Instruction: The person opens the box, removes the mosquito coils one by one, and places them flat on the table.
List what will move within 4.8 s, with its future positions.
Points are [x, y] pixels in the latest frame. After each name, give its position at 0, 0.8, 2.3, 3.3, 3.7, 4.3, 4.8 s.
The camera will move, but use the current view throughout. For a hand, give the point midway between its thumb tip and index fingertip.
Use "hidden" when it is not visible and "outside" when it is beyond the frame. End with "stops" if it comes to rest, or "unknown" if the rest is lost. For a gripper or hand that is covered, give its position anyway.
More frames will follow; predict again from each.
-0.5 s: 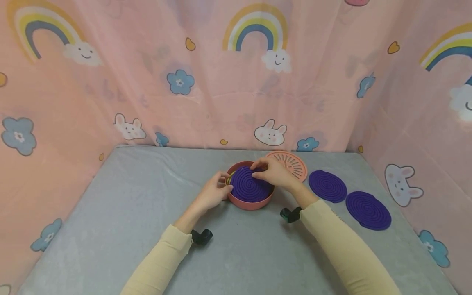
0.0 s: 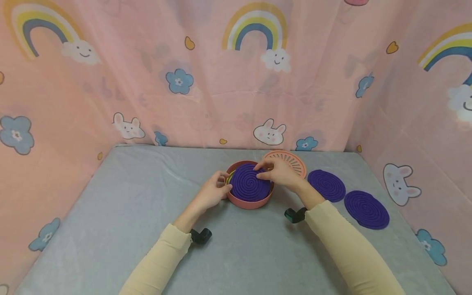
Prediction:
purple mosquito coil: [251, 183] [265, 179] [308, 206] stops
right hand: [262, 172] [280, 168] [322, 198] [326, 190] [313, 181] [285, 175] [278, 178]

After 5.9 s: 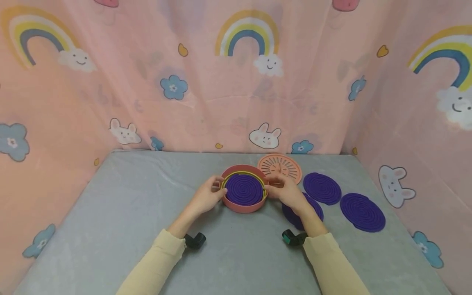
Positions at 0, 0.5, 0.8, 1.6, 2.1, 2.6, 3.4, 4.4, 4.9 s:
purple mosquito coil: [244, 190] [244, 190] [244, 190] [244, 190] [245, 190] [246, 189] [246, 187] [240, 180] [228, 175]
left hand: [233, 184] [233, 173] [238, 167] [248, 169] [250, 173] [251, 174] [250, 176] [243, 168] [230, 164]

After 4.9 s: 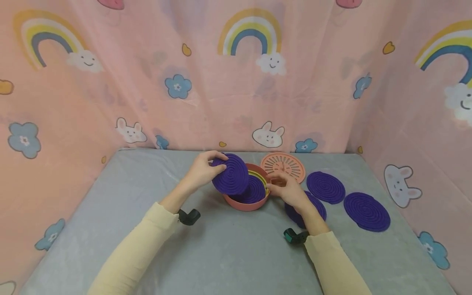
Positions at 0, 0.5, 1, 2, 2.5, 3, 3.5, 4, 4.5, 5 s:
purple mosquito coil: [230, 174] [209, 174] [182, 175] [152, 179] [150, 182] stops
left hand: [233, 163] [212, 164] [184, 166] [150, 171] [148, 176] [140, 177] [144, 173] [164, 169] [192, 171] [211, 173]

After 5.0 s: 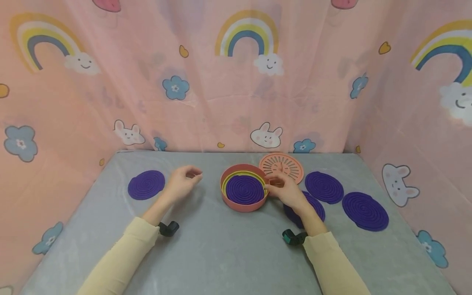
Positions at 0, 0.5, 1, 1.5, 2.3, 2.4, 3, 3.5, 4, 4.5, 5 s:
purple mosquito coil: [245, 189] [245, 189] [245, 189] [245, 189] [245, 190] [245, 190] [246, 188] [247, 186] [250, 185] [247, 183] [235, 174]
left hand: [209, 174] [227, 168] [245, 168] [252, 170] [254, 174] [253, 174] [248, 172] [251, 171] [257, 174] [255, 171] [241, 163]

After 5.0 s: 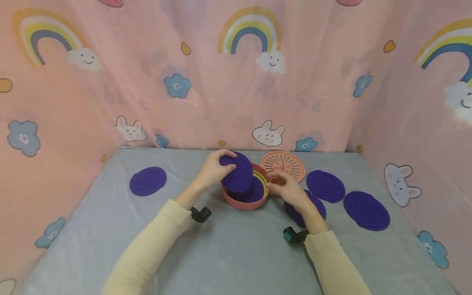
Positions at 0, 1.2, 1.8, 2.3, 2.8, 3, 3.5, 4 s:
purple mosquito coil: [236, 172] [191, 168] [189, 176] stops
left hand: [243, 161] [195, 159] [190, 168] [193, 167] [189, 166] [190, 164] [197, 160] [216, 159]

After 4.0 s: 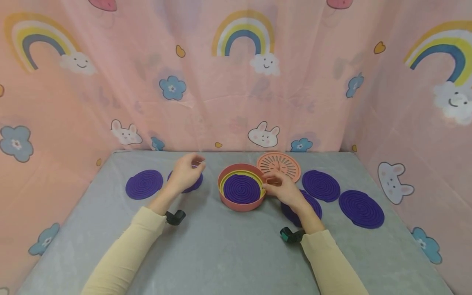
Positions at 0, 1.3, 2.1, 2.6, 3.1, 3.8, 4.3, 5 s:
left hand: [212, 161] [251, 170] [252, 174] [252, 175] [250, 172] [247, 173] stops

